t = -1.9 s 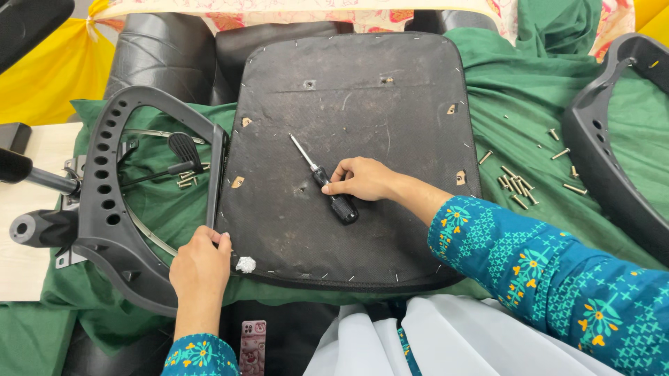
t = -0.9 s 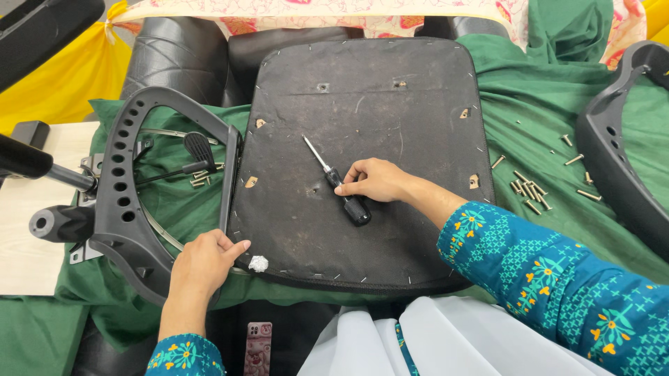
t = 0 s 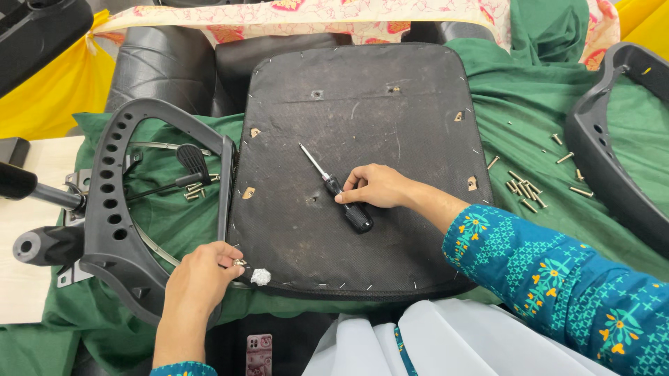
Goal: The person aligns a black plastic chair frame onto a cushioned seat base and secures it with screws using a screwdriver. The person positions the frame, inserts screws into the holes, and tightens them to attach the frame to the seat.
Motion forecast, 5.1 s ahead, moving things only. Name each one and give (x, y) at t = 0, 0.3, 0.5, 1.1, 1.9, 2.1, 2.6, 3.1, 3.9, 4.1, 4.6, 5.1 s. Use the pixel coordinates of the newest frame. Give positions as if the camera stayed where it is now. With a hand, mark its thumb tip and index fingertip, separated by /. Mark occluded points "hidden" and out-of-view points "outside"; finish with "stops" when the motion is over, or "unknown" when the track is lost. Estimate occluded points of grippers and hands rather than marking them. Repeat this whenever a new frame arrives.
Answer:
left hand: (241, 268)/(237, 257) (240, 257)/(229, 267) (232, 248)/(221, 263) (238, 272)/(240, 258) (238, 243)/(228, 265) (239, 248)/(236, 279) (245, 266)/(241, 260) (248, 250)/(230, 283) (241, 256)/(239, 288) (237, 248)/(240, 286) (244, 264)/(240, 256) (244, 254)/(235, 276)

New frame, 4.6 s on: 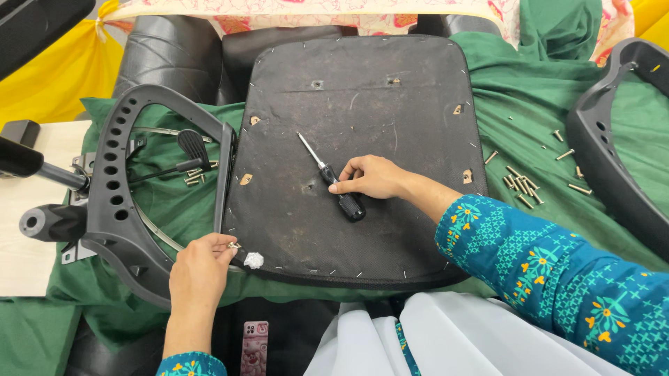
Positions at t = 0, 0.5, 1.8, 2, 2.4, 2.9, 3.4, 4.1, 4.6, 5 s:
left hand: (234, 248)/(232, 240) (235, 238)/(226, 260) (234, 236)/(220, 248) (235, 249)/(229, 245) (234, 246)/(229, 239) (235, 237)/(224, 258) (234, 246)/(227, 238) (232, 234)/(228, 256) (239, 239)/(222, 240) (234, 245)/(223, 255)

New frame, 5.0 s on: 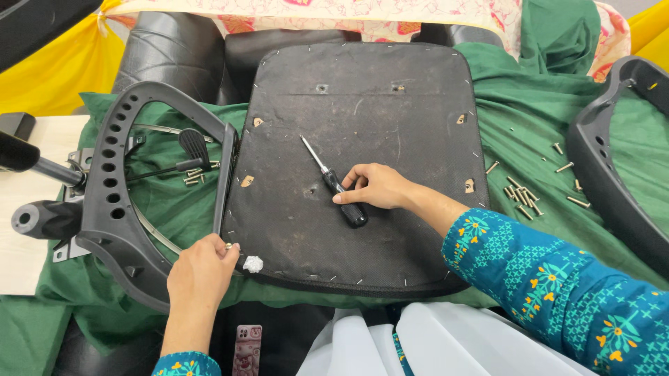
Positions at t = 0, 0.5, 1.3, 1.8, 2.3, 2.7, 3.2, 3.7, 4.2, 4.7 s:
black-handled screwdriver: (331, 181) (327, 188) (331, 191) (328, 190) (366, 165) (423, 156) (482, 159) (558, 169) (555, 174) (533, 166)
silver screw: (229, 247) (229, 248) (229, 250) (264, 210) (344, 194) (392, 183) (445, 183) (514, 185) hidden hidden
left hand: (234, 248)/(222, 257) (229, 234)/(228, 270) (235, 252)/(219, 261) (255, 202)/(256, 219) (337, 187)/(339, 205) (395, 186)/(394, 181) (442, 195)/(431, 172) (442, 185)/(429, 155) (442, 186)/(430, 159) (448, 198)/(440, 170)
right hand: (337, 201)/(348, 189) (338, 209)/(347, 195) (343, 211)/(349, 200) (338, 211)/(348, 198) (366, 181)/(364, 184) (399, 179)/(411, 179) (452, 186)/(467, 181) (519, 185)/(536, 187) (523, 191)/(534, 191) (505, 181)/(519, 185)

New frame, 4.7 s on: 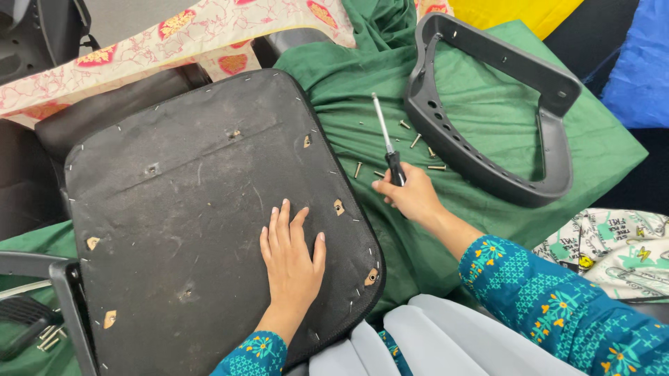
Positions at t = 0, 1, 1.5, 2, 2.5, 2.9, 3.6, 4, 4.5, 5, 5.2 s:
black-handled screwdriver: (393, 161) (352, 192) (351, 188) (344, 193) (334, 208) (319, 245) (327, 226) (324, 236) stops
left hand: (320, 237)/(302, 210) (302, 212)/(273, 195) (303, 212)/(273, 194) (315, 218)/(276, 193) (246, 264)/(202, 246) (163, 287)/(109, 289) (192, 331)/(155, 325) outside/(162, 358) (185, 374)/(155, 368) (201, 278)/(136, 282) (197, 264)/(130, 267)
right hand: (374, 184)/(387, 183) (354, 229)/(364, 217) (346, 216)/(363, 210) (342, 219)/(358, 212) (342, 228)/(345, 214) (335, 266)/(330, 245) (337, 247)/(339, 240) (333, 253)/(336, 239) stops

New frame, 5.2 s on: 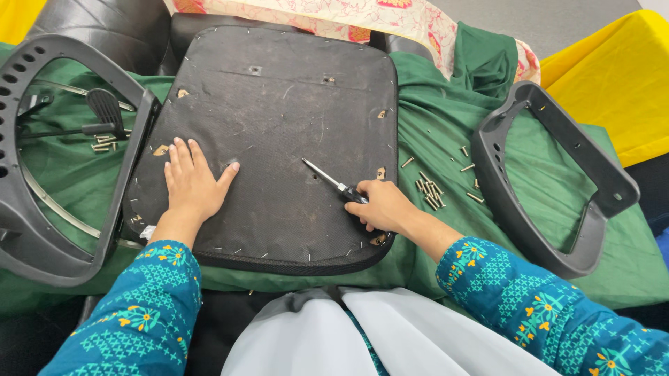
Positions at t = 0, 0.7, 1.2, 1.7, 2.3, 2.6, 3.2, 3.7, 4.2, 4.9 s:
black-handled screwdriver: (349, 193) (351, 183) (353, 180) (351, 178) (353, 179) (355, 180) (362, 184) (367, 184) (366, 194) (452, 185)
left hand: (236, 167)/(188, 140) (236, 137)/(190, 113) (248, 127)/(201, 102) (322, 152)/(294, 118) (330, 169)/(305, 134) (327, 179)/(303, 143) (286, 187)/(251, 157) (301, 201)/(257, 170) (319, 204)/(277, 170) (401, 238)/(381, 179)
right hand: (349, 207)/(356, 203) (350, 205)/(356, 205) (355, 200)/(364, 211) (356, 196)/(363, 208) (353, 193)/(359, 205) (352, 192)/(358, 205) (354, 189)/(359, 201) (357, 187)/(361, 198) (354, 193)/(362, 200) (436, 194)/(450, 176)

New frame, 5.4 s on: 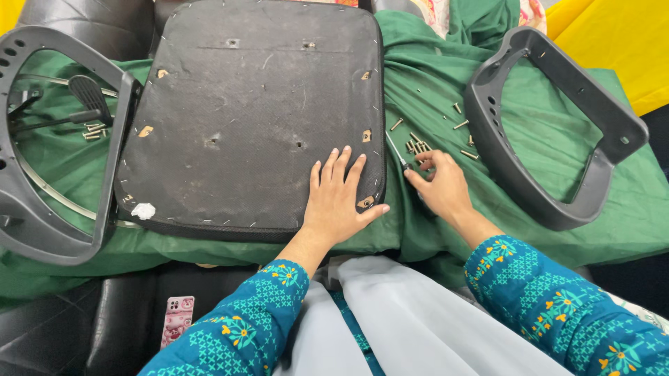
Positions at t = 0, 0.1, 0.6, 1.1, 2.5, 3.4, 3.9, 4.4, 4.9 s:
black plastic armrest frame: (498, 143) (498, 143) (495, 147) (483, 139) (253, 176) (251, 178) (251, 179) (238, 176) (225, 166)
left hand: (384, 209)/(360, 156) (382, 202)/(360, 158) (371, 192)/(358, 161) (370, 189)/(358, 160) (231, 147)/(232, 156) (232, 153)/(233, 154) (230, 151)/(234, 154) (217, 137)/(225, 141) (229, 149)/(245, 144)
right hand: (410, 176)/(421, 162) (433, 161)/(448, 142) (486, 172)/(514, 158) (466, 164)/(497, 154) (386, 110)/(387, 103) (444, 121)/(438, 119) (449, 126)/(443, 118) (368, 85)/(368, 77) (290, 157)/(290, 144)

